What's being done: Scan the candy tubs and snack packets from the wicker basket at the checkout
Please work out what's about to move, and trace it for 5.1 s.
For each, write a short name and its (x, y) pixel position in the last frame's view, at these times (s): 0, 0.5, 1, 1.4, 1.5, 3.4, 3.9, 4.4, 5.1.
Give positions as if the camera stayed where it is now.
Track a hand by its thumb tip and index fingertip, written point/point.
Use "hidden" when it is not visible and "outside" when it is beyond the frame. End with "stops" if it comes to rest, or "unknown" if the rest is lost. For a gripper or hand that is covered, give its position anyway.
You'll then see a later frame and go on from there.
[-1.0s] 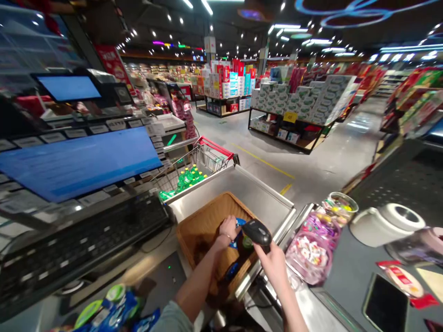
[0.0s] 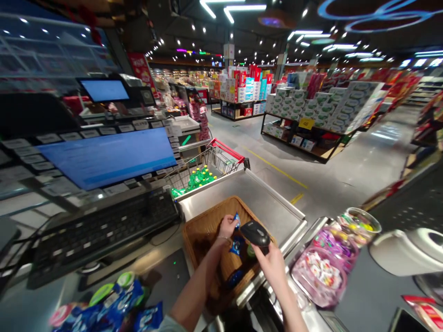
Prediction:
black handheld barcode scanner: (255, 235) (211, 257) (193, 266) (193, 265) (193, 265) (248, 236) (251, 237) (213, 251) (195, 264)
blue snack packet: (237, 220) (180, 247) (165, 252) (167, 248) (166, 249) hidden hidden hidden hidden
blue snack packet: (235, 246) (235, 246) (235, 246) (235, 246) (235, 246) hidden hidden (191, 232) (176, 247)
left hand: (240, 219)/(234, 219) (176, 244)/(183, 244) (162, 248)/(172, 248) (164, 244)/(174, 244) (164, 245)/(174, 244) unknown
right hand: (255, 242)/(256, 242) (213, 269)/(215, 268) (196, 278)/(199, 278) (196, 278)/(201, 280) (195, 278)/(201, 279) (247, 246)/(250, 246) (250, 246)/(251, 246) (218, 264)/(218, 265) (199, 279)/(201, 279)

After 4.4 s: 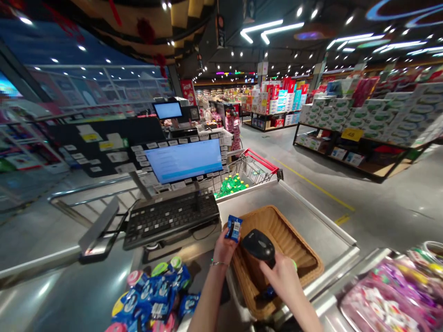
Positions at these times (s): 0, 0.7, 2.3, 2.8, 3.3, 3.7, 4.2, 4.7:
black handheld barcode scanner: (259, 246) (243, 254) (280, 245) (294, 244) (291, 245) (269, 252) (259, 258) (249, 257)
blue snack packet: (233, 228) (221, 238) (208, 279) stops
blue snack packet: (268, 292) (268, 292) (268, 292) (259, 272) (250, 252) (242, 236) (236, 239) (219, 246)
left hand: (229, 228)/(235, 226) (215, 237)/(221, 236) (261, 258)/(261, 252) unknown
right hand: (264, 259)/(263, 260) (247, 268)/(248, 269) (280, 256)/(281, 255) (294, 254)/(295, 254) (291, 256)/(291, 256) (272, 266)/(272, 269) (265, 273)/(266, 276) (251, 269)/(255, 272)

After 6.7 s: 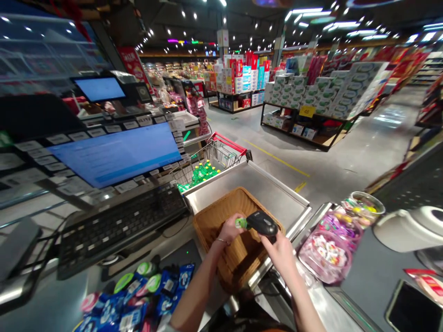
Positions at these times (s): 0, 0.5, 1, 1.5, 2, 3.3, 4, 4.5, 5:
black handheld barcode scanner: (262, 224) (230, 240) (228, 243) (220, 246) (198, 264) (187, 273) (191, 270) stops
small green candy tub: (242, 223) (200, 229) (198, 232) (177, 254) (170, 317) (174, 303) (180, 302) (180, 304) (179, 306)
left hand: (248, 231)/(244, 220) (205, 236)/(198, 225) (202, 240)/(196, 229) (181, 259)/(171, 250) (173, 325)/(170, 309) (173, 314)/(172, 299) (178, 311)/(177, 298) (178, 314)/(176, 298) (153, 322)/(150, 312)
right hand: (261, 233)/(263, 233) (230, 251)/(232, 245) (229, 256)/(232, 248) (221, 258)/(225, 254) (197, 279)/(203, 272) (185, 283)/(193, 270) (173, 300)/(173, 292) (150, 303)/(152, 306) (149, 298)/(149, 293)

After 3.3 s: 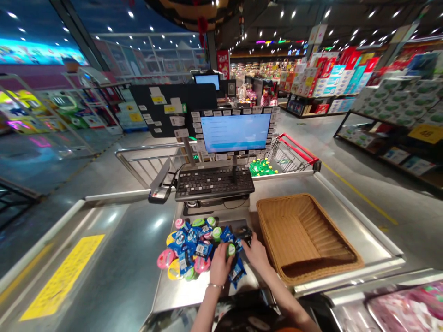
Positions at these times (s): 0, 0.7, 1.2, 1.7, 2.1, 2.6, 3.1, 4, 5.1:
bunch of blue snack packets: (188, 245) (188, 245) (188, 245) (188, 245) (191, 246) (192, 246) (189, 244) (189, 236) (286, 242)
left hand: (229, 256)/(230, 246) (233, 257)/(232, 248) (232, 259)/(232, 247) (222, 251)/(220, 244) (196, 261)/(182, 237) (192, 261)/(189, 234) (185, 248)/(181, 236) (185, 236)/(180, 229) (277, 230)/(281, 224)
right hand: (244, 240)/(250, 235) (239, 245)/(239, 240) (233, 235)/(234, 238) (230, 232)/(228, 230) (198, 260)/(189, 232) (195, 259)/(187, 239) (194, 248)/(190, 231) (193, 241)/(187, 225) (290, 251)/(290, 233)

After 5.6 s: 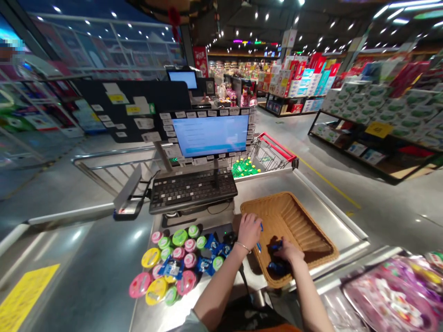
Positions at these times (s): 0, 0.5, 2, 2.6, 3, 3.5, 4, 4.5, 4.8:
bunch of blue snack packets: (273, 254) (278, 244) stops
bunch of small pink candy tubs: (190, 253) (190, 253) (191, 258) (190, 256) (193, 246) (268, 217) (283, 238) (278, 236) (278, 236)
pink-lidded and green candy tub pair: (183, 286) (183, 286) (183, 295) (187, 294) (192, 277) (261, 237) (273, 249) (269, 255) (269, 255)
left hand: (260, 228)/(263, 222) (205, 243)/(205, 234) (194, 301)/(176, 293) (193, 297)/(183, 283) (197, 279)/(189, 267) (266, 247)/(264, 226) (268, 267)/(275, 244) (244, 241)/(244, 229) (203, 271)/(198, 254)
right hand: (276, 255)/(279, 239) (232, 235)/(234, 215) (192, 275)/(185, 260) (188, 271)/(183, 258) (188, 255)/(192, 241) (264, 222)/(269, 210) (281, 253)/(283, 235) (259, 224)/(258, 214) (214, 258)/(212, 240)

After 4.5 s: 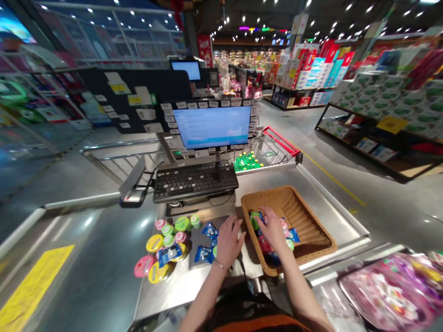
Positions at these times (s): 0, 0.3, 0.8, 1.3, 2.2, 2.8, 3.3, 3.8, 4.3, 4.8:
small green candy tub: (216, 251) (216, 251) (218, 259) (214, 255) (207, 247) (219, 234) (234, 227) (223, 232) (240, 221) (271, 219)
small bunch of blue snack packets: (208, 242) (205, 248) (209, 252) (211, 252) (202, 245) (215, 230) (229, 221) (218, 226) (236, 213) (268, 210)
left hand: (242, 233)/(242, 221) (202, 259)/(198, 243) (224, 280)/(207, 253) (215, 270)/(206, 251) (204, 258)/(200, 246) (211, 244)/(211, 229) (225, 236)/(227, 221) (215, 242)/(216, 226) (231, 228)/(232, 214) (264, 223)/(269, 210)
right hand: (257, 217)/(257, 207) (213, 247)/(212, 231) (210, 257)/(206, 242) (209, 264)/(206, 248) (204, 252)/(202, 239) (217, 238)/(216, 224) (232, 231)/(232, 216) (221, 235)/(220, 221) (238, 223)/(239, 210) (269, 215)/(270, 210)

